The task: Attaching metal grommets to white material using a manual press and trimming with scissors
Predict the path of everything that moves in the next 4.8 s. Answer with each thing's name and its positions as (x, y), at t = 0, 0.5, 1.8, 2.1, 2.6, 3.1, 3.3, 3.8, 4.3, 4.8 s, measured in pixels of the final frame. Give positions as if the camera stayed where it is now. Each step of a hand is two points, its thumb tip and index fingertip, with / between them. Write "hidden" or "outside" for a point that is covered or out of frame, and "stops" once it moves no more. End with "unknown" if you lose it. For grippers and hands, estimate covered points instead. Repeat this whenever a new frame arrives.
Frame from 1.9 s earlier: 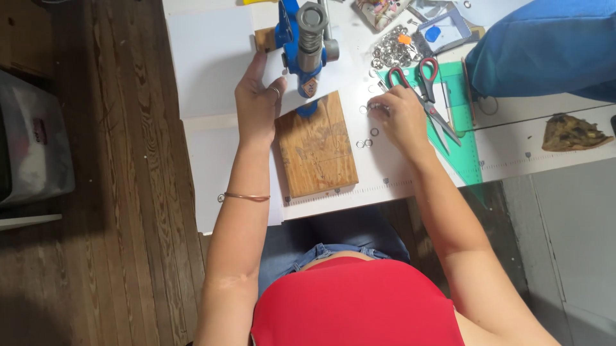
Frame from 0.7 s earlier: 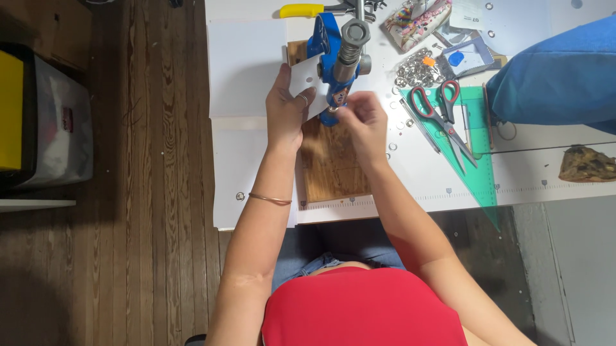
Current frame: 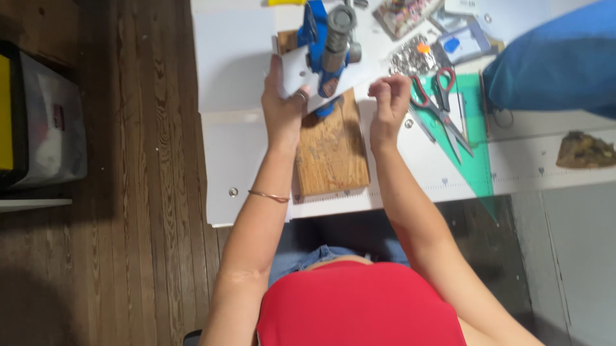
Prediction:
white sheet with grommet holes: (318, 79) (319, 84) (328, 81) (324, 81) (323, 82) (212, 84) (222, 86) (285, 83) (289, 85) (333, 94)
small silver grommet: (408, 123) (419, 130) hidden hidden (323, 110) (323, 106) (323, 106) (324, 105) (324, 105) hidden
left hand: (305, 87)/(274, 59) (308, 94)/(280, 61) (316, 93)/(301, 73) (312, 92)/(296, 72) (304, 95)/(291, 73) (215, 118)/(184, 97) (229, 117)/(200, 95) (279, 102)/(255, 71) (284, 112)/(267, 74) (325, 114)/(315, 82)
right hand: (385, 85)/(383, 86) (427, 138)/(421, 124) (386, 202)/(388, 201) (352, 135)/(360, 130) (324, 101)/(331, 94) (322, 104)/(327, 100) (319, 108)/(328, 97) (346, 100)/(345, 77) (342, 75)/(356, 57) (384, 107)/(392, 91)

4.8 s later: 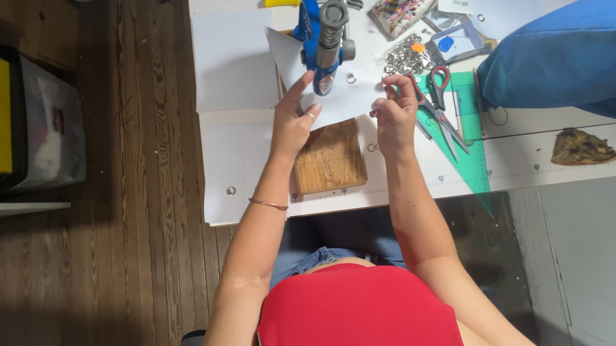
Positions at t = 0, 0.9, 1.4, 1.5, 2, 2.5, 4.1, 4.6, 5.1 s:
white sheet with grommet holes: (327, 88) (331, 94) (330, 92) (328, 91) (314, 87) (309, 88) (322, 98) (327, 92) (326, 90)
press lever with blue grip: (343, 3) (343, 3) (343, 3) (343, 3) (343, 3) (343, 3) outside outside outside
thin silver washer ring: hidden (381, 145) (376, 203) (369, 186) (330, 93) hidden hidden hidden hidden
left hand: (319, 108)/(309, 76) (323, 101)/(320, 82) (325, 102)/(319, 84) (325, 101)/(320, 83) (324, 99)/(320, 81) (319, 99)/(318, 80) (309, 102)/(319, 95) (312, 98)/(318, 94) (314, 94)/(321, 88)
right hand: (378, 101)/(386, 85) (394, 154)/(383, 145) (372, 205)/(375, 204) (368, 199)/(370, 203) (325, 91)/(325, 87) (326, 94)/(328, 93) outside outside unknown

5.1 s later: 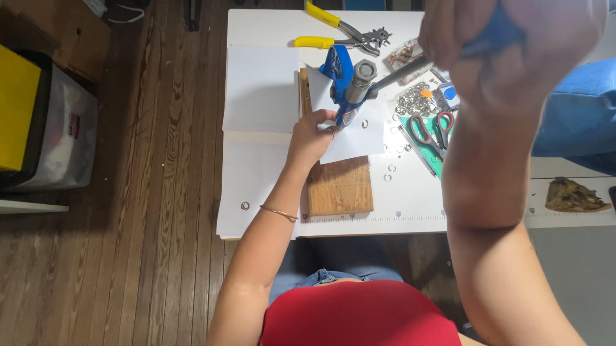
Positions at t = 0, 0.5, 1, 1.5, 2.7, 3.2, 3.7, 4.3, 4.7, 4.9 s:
white sheet with grommet holes: (346, 125) (344, 125) (345, 124) (344, 131) (344, 155) (353, 162) (347, 174) (359, 173) (384, 166) (381, 167)
press lever with blue grip: (410, 28) (415, 101) (403, 131) (380, 47) hidden hidden hidden hidden hidden hidden
small silver grommet: hidden hidden hidden hidden (330, 167) (337, 171) (340, 183) (340, 177) (363, 187) (358, 187)
left hand: (335, 128)/(342, 123) (334, 132)/(344, 122) (334, 129)/(345, 118) (331, 134)/(338, 120) (324, 178)/(334, 151) (322, 185)/(332, 161) (329, 191)/(336, 151) (308, 164)/(305, 154) (357, 203)/(366, 170) (351, 204)/(360, 170)

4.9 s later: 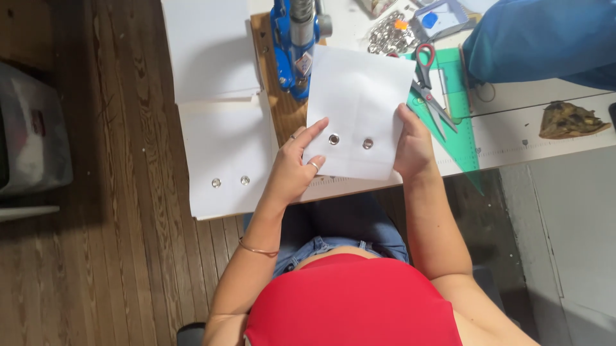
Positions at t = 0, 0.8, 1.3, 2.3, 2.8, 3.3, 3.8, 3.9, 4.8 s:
white sheet with grommet holes: (356, 113) (352, 128) (351, 129) (213, 157) (233, 162) stops
plain white sheet: (212, 48) (212, 48) (212, 48) (212, 48) (212, 48) (212, 48) (211, 44) (212, 43) (230, 75)
small silver grommet: (334, 139) (337, 138) (335, 140) (195, 172) (220, 176) stops
left hand: (322, 158)/(327, 119) (320, 156)/(319, 121) (315, 159)/(315, 123) (175, 190)/(175, 162) (190, 185)/(200, 167) (233, 91)/(230, 59) (222, 92)/(230, 69) (222, 89)/(230, 70) (206, 84)/(212, 81)
right hand: (405, 99)/(380, 100) (391, 109)/(375, 107) (394, 104)/(378, 105) (305, 132)/(298, 103) (323, 125)/(323, 101) (349, 124)/(338, 128) (344, 121)/(337, 127) (343, 121)/(336, 126) (344, 131)/(325, 129)

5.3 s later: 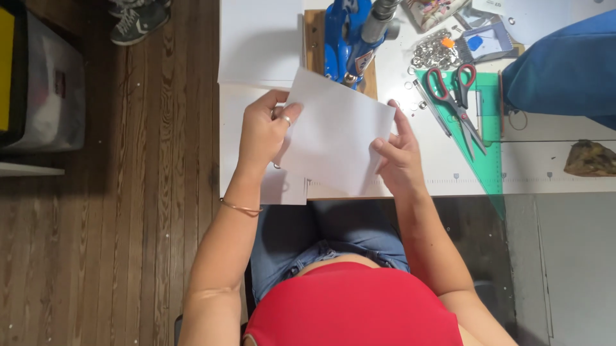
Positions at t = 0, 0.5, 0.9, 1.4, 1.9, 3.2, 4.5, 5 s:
plain white sheet: (335, 133) (337, 140) (331, 145) (336, 142) (328, 144) (326, 146) (331, 144) (333, 144)
left hand: (296, 108)/(294, 108) (288, 131)/(290, 131) (277, 124)/(283, 122) (304, 129)/(318, 134) (333, 166)/(354, 144) (335, 161)/(350, 154) (334, 159)/(335, 127) (333, 160)/(341, 125)
right hand: (376, 141)/(391, 107) (381, 134)/(396, 107) (382, 129)/(382, 126) (384, 126)/(377, 136) (387, 126)/(380, 130) (362, 148)/(354, 142) (373, 162)/(383, 136) (363, 156)/(365, 131)

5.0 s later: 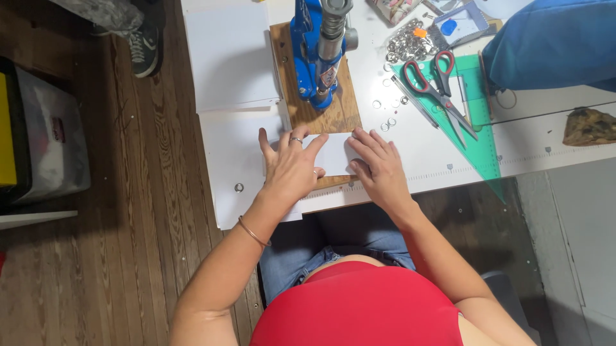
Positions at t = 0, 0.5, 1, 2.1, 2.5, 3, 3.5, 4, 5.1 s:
plain white sheet: (320, 156) (324, 156) (335, 181) (332, 179) (332, 178) (331, 178) (330, 178) (330, 179) (340, 189)
left hand: (322, 173)/(323, 136) (323, 168)/(325, 139) (333, 171)/(332, 165) (326, 161)/(320, 164) (326, 159)/(320, 164) (326, 162)/(321, 165) (325, 160)/(319, 164) (327, 161)/(321, 161) (344, 191)/(341, 180)
right hand: (351, 163)/(349, 139) (350, 161)/(356, 134) (354, 157)/(359, 148) (367, 169)/(356, 154) (366, 168)/(360, 153) (366, 171)/(359, 155) (366, 169)/(361, 153) (366, 169)/(360, 154) (480, 133)/(481, 111)

